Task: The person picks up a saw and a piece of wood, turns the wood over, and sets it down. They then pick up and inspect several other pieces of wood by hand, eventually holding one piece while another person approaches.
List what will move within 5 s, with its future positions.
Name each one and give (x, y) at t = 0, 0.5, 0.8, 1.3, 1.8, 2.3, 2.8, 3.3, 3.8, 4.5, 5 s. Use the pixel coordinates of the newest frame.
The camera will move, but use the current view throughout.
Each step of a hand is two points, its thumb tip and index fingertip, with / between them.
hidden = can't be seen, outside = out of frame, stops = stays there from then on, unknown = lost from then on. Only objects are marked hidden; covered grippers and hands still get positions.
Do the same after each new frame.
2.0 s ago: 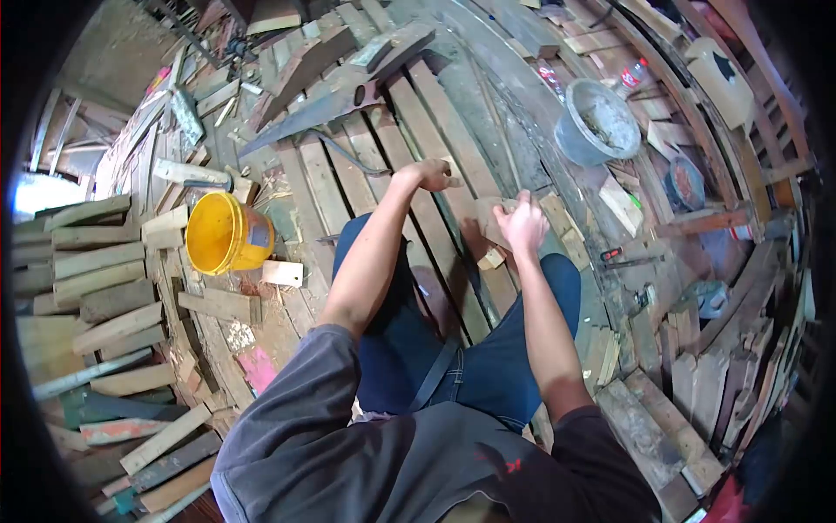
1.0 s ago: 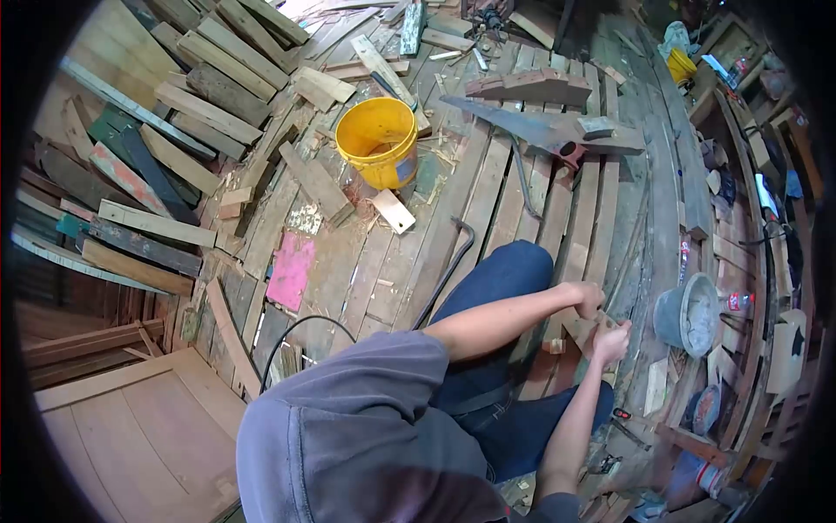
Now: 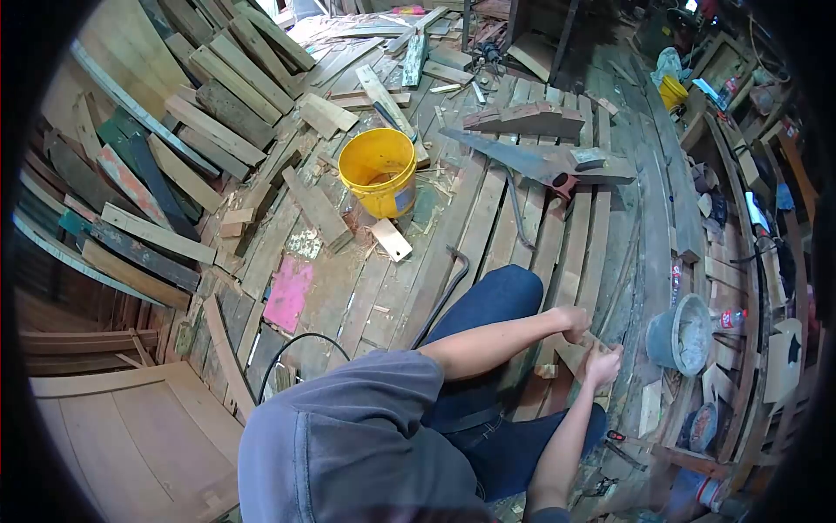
left hand: (583, 346)/(576, 330) (584, 347)/(575, 330) (580, 346)/(573, 328) (578, 344)/(571, 326) (578, 343)/(572, 325) (580, 345)/(574, 326) (579, 346)/(573, 327) (579, 346)/(574, 327) (577, 348)/(571, 330) (582, 350)/(582, 336) (575, 363)/(603, 332)

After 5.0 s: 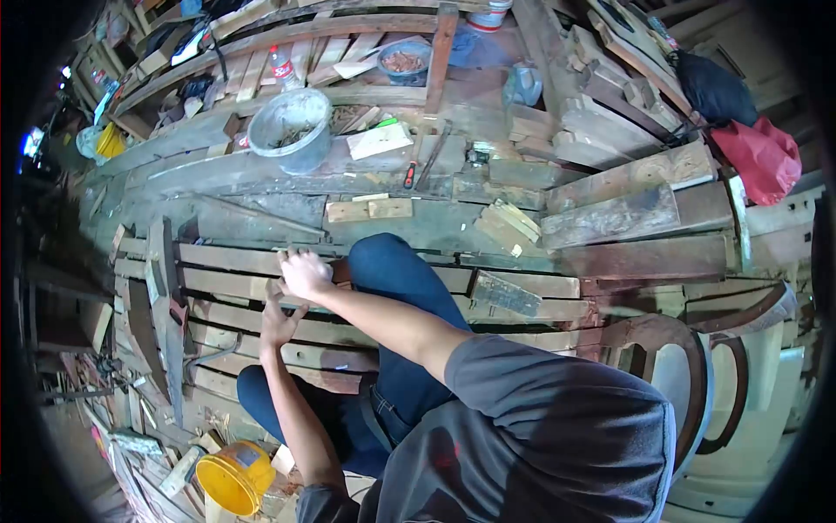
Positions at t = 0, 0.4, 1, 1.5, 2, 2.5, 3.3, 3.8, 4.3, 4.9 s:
small flat wood block: (289, 292) (291, 286) (306, 277) (304, 284) (290, 292) (287, 295) (285, 312) (279, 320) (270, 319) (261, 380)
left hand: (306, 308)/(271, 280) (308, 302)/(268, 269) (305, 290)/(280, 266) (307, 299)/(276, 261) (304, 301)/(271, 290) (306, 304)/(268, 298) (296, 324)/(272, 310) (286, 332)/(257, 323) (261, 351)/(243, 344) (269, 404)/(255, 409)
right hand: (285, 283)/(287, 255) (276, 278)/(285, 253) (442, 246)/(449, 232) (480, 298)/(493, 274) (468, 297)/(486, 271) (442, 240)/(465, 214) (301, 312)/(281, 291) (295, 323)/(273, 302) (283, 313)/(274, 284) (258, 367)/(256, 346)

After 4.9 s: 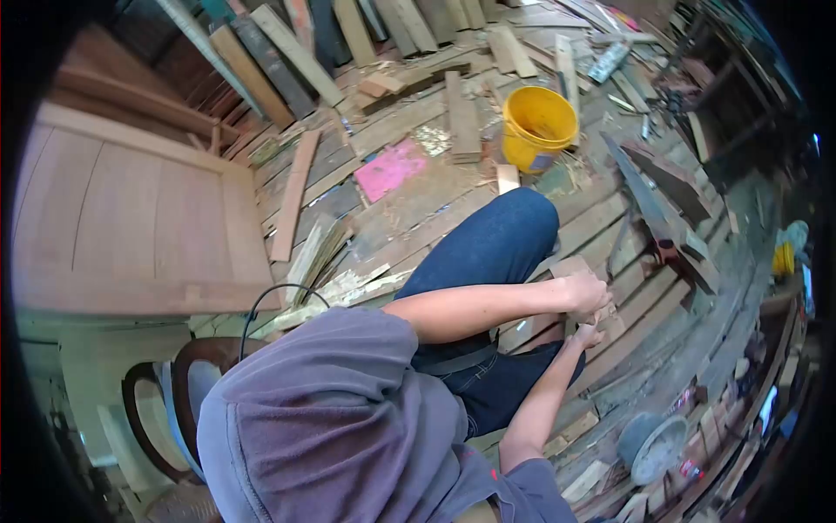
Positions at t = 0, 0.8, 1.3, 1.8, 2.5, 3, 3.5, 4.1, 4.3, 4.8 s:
small flat wood block: (594, 311) (579, 305) (580, 306) (582, 307) (595, 317) (579, 322) (576, 336) (583, 327) (575, 338) (586, 357)
left hand: (588, 322)/(594, 299) (589, 324)/(592, 302) (589, 317)/(593, 299) (591, 316)/(595, 296) (606, 337)/(608, 314) (589, 317)/(591, 302) (586, 339)/(589, 315) (592, 343)/(597, 318) (586, 341)/(592, 317) (600, 379)/(606, 350)
right hand: (597, 307)/(604, 315) (589, 302)/(598, 311) (593, 306)/(598, 317) (593, 307)/(600, 324) (581, 317)/(594, 326) (563, 304)/(576, 304) (564, 302)/(570, 304) (567, 298)/(572, 300) (566, 295)/(571, 297) (571, 310)/(574, 312)

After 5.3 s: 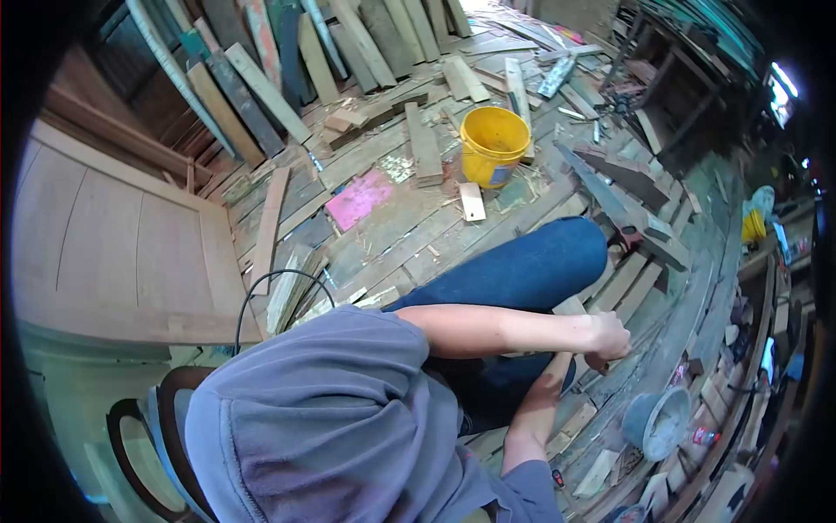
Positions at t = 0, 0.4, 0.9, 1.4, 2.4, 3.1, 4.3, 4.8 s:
small flat wood block: (588, 343) (564, 324) (571, 316) (560, 297) stops
left hand: (598, 373)/(607, 349) (574, 386)/(596, 360) (585, 355)/(595, 330) (529, 133)/(529, 128) (292, 113)/(296, 131) (326, 88)/(331, 103) (377, 38)/(378, 54) (353, 54)/(356, 66)
right hand: (573, 329)/(572, 332) (594, 328)/(590, 327) (570, 322)/(580, 323) (561, 303)/(576, 307) (550, 92)/(551, 107) (571, 111)/(568, 132) (592, 177)/(583, 195) (565, 128)/(560, 138)

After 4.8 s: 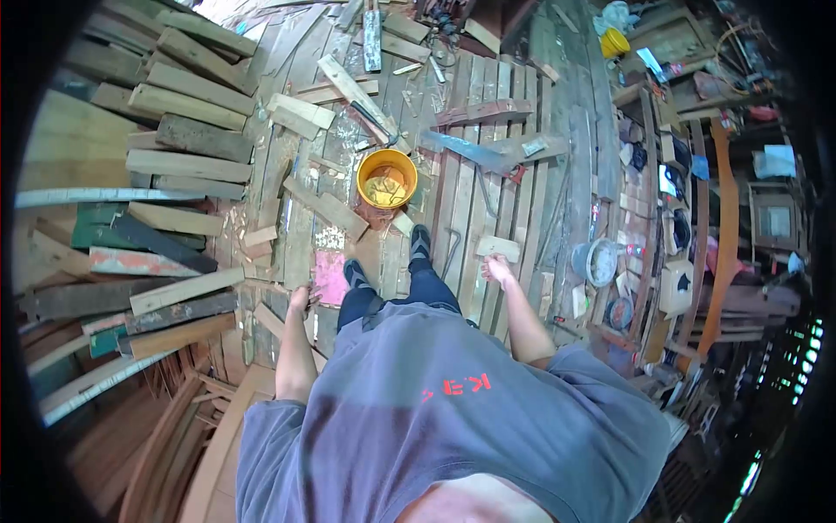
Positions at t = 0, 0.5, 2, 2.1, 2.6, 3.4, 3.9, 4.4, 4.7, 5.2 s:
long notched brown wooden beam: (327, 208) (327, 208) (329, 203) (329, 198) (335, 176) (377, 184) (363, 184) (358, 183) (360, 188) (365, 195)
left hand: (309, 282)/(316, 282) (305, 269)/(310, 273) (344, 201)/(317, 205) (340, 196)/(315, 198) (347, 203)/(321, 185) (368, 214)/(347, 190) (362, 207)/(348, 190) (356, 202)/(340, 194) (361, 208)/(341, 191) (358, 209)/(351, 192)
right hand: (484, 258)/(483, 262) (402, 307)/(414, 304) (364, 221)/(367, 220) (363, 221)/(365, 220) (373, 190)/(373, 185) (380, 183)/(388, 172) (363, 193)/(364, 177) (352, 197)/(357, 180) (363, 202)/(357, 187) (376, 195)/(371, 178)

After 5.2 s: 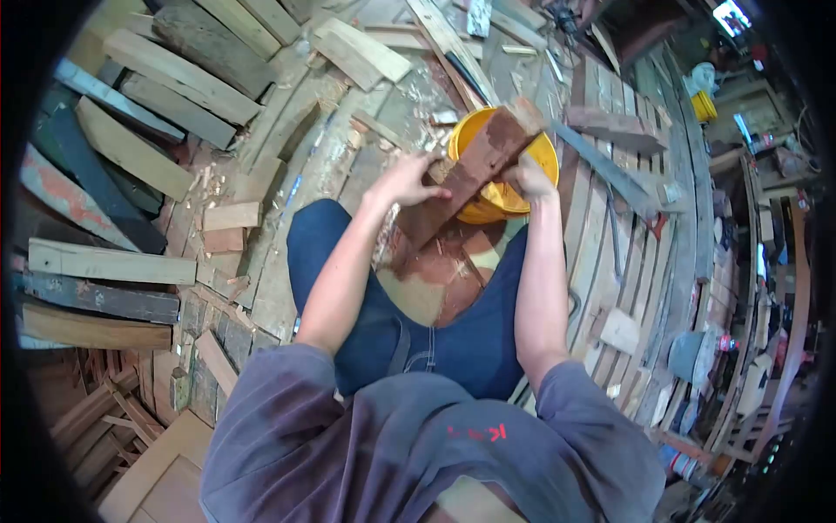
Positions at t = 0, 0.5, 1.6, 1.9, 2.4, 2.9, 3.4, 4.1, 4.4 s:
long notched brown wooden beam: (462, 179) (448, 188) (454, 156) (451, 161) (451, 161) (454, 158) (452, 167) (443, 158) (422, 157)
left hand: (447, 197)/(439, 158) (436, 208)/(438, 165) (447, 191)/(435, 155) (422, 203)/(414, 149) (427, 196)/(429, 150) (427, 191)/(429, 160) (426, 188)/(426, 160) (434, 191)/(433, 163) (415, 193)/(426, 159)
right hand: (499, 178)/(491, 141) (477, 171)/(470, 138) (460, 154)/(480, 110) (461, 152)/(485, 114) (457, 158)/(474, 114) (458, 154)/(478, 116) (457, 156)/(477, 121) (479, 165)/(486, 131) (544, 170)/(567, 171)

